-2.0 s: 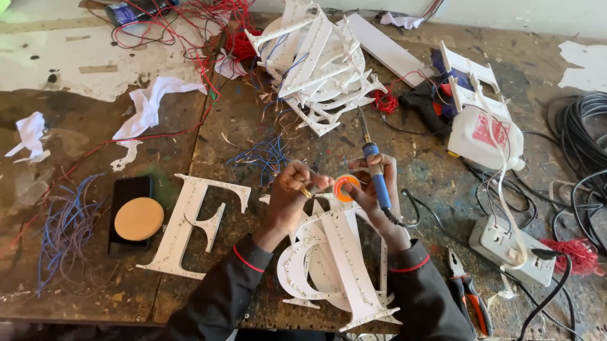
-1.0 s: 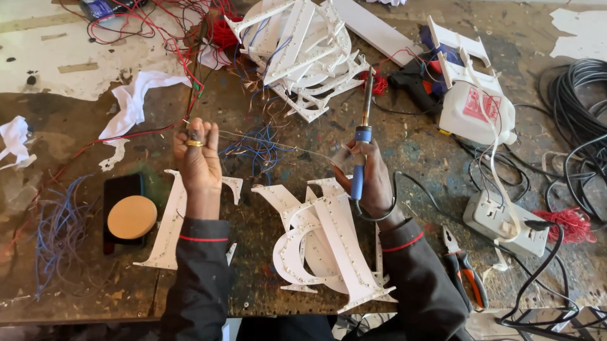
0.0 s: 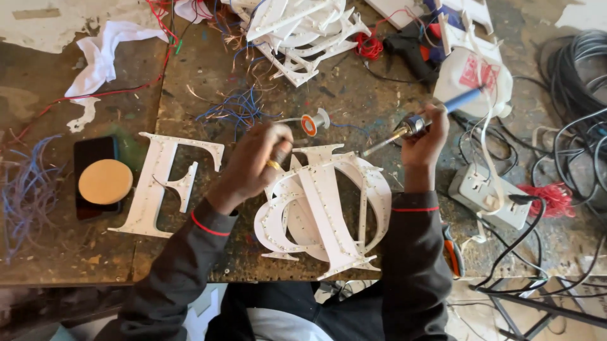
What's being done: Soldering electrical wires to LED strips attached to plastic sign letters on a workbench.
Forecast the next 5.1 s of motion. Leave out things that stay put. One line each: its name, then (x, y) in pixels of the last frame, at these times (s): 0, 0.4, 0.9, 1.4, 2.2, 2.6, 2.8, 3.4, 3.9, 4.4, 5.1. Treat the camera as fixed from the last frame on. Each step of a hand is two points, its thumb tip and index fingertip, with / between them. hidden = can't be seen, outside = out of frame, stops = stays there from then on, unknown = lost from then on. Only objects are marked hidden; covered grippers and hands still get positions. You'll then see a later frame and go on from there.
blue-handled soldering iron: (424, 119) (377, 137) (374, 142) (363, 147) stops
left hand: (287, 145)/(295, 137) (307, 191)/(308, 193) (319, 207)/(317, 205) (322, 213)/(317, 208) stops
right hand: (430, 101)/(424, 114) (368, 121)/(370, 135) (365, 126)/(368, 140) (351, 134)/(355, 146) stops

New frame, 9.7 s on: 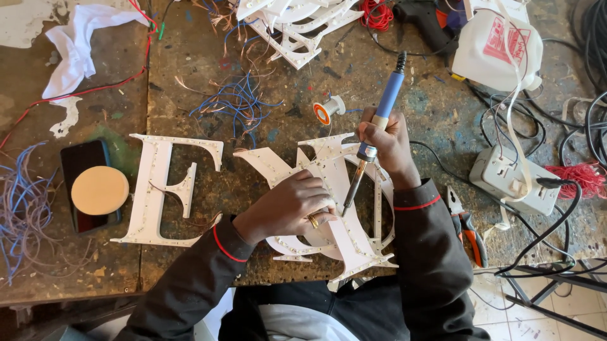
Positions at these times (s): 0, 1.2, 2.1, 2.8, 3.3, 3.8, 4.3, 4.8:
blue-handled soldering iron: (373, 138) (374, 139) (386, 134) (379, 135) (381, 134) (375, 136) (374, 137) (382, 133)
right hand: (356, 124)/(362, 138) (358, 125)/(363, 139) (374, 118)/(377, 133) (366, 120)/(371, 135) (369, 118)/(373, 134) (360, 121)/(366, 137) (359, 122)/(365, 138) (370, 116)/(371, 130)

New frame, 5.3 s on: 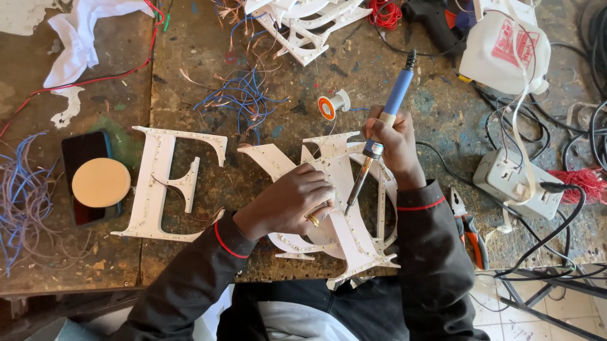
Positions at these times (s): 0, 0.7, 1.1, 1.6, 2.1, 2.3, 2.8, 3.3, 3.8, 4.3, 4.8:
blue-handled soldering iron: (378, 135) (379, 136) (397, 124) (469, 108) (487, 111) (487, 112) (477, 111) (482, 109) (491, 101) (415, 209) (392, 298)
short blue wire piece: hidden hidden hidden hidden hidden hidden hidden hidden (214, 56) (259, 257) (339, 314)
white plastic letter E: (172, 182) (172, 182) (172, 182) (167, 198) (159, 213) stops
left hand: (333, 207)/(328, 200) (333, 207)/(328, 202) (333, 200)/(329, 197) (282, 198)/(271, 195) (378, 279)/(331, 226) (392, 288)/(338, 243) (331, 262)/(315, 264) (260, 76)/(245, 76) (225, 42)/(225, 43) (310, 224)/(316, 226) (339, 324)/(347, 313)
right hand: (365, 120)/(371, 136) (367, 120)/(370, 135) (390, 107)/(389, 121) (482, 89)/(474, 101) (492, 93)/(489, 107) (497, 92)/(490, 107) (489, 95)/(482, 114) (491, 93)/(479, 103) (521, 88)/(488, 86) (384, 230)/(404, 221) (352, 309)/(382, 312)

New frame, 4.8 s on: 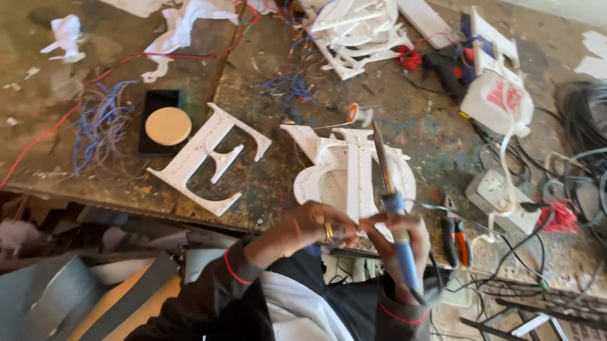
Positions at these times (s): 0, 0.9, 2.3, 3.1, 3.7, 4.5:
blue-handled soldering iron: (396, 218) (335, 235) (424, 223) (408, 169) (404, 170) (400, 168)
short blue wire piece: (353, 230) (313, 236) (297, 187) (319, 194) stops
left hand: (352, 234)/(358, 236) (301, 249)/(316, 233) (301, 190)/(297, 165) (317, 197)/(311, 201) stops
right hand: (363, 230)/(388, 225) (312, 245)/(323, 240) (430, 231)/(431, 221) (417, 157)/(409, 168) (416, 157)/(404, 167) (411, 156)/(401, 168)

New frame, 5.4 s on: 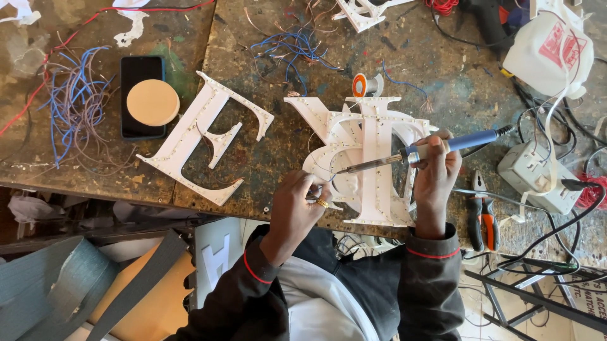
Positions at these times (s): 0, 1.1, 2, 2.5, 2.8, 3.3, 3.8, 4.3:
blue-handled soldering iron: (425, 151) (500, 147) (494, 96) (461, 109) (460, 108) (452, 112) stops
short blue wire piece: (329, 181) (331, 182) (373, 107) (382, 146) (371, 146) (379, 160) stops
left hand: (325, 186)/(321, 191) (328, 193)/(327, 183) (375, 113)/(376, 107) (384, 145)/(372, 144) (378, 152)/(371, 148) (378, 159)/(375, 159) (387, 157)/(384, 155) (384, 159)/(380, 156)
right hand: (442, 139)/(427, 147) (524, 136)/(504, 134) (508, 72)/(492, 88) (462, 92)/(455, 109) (460, 92)/(453, 108) (453, 95)/(447, 112) stops

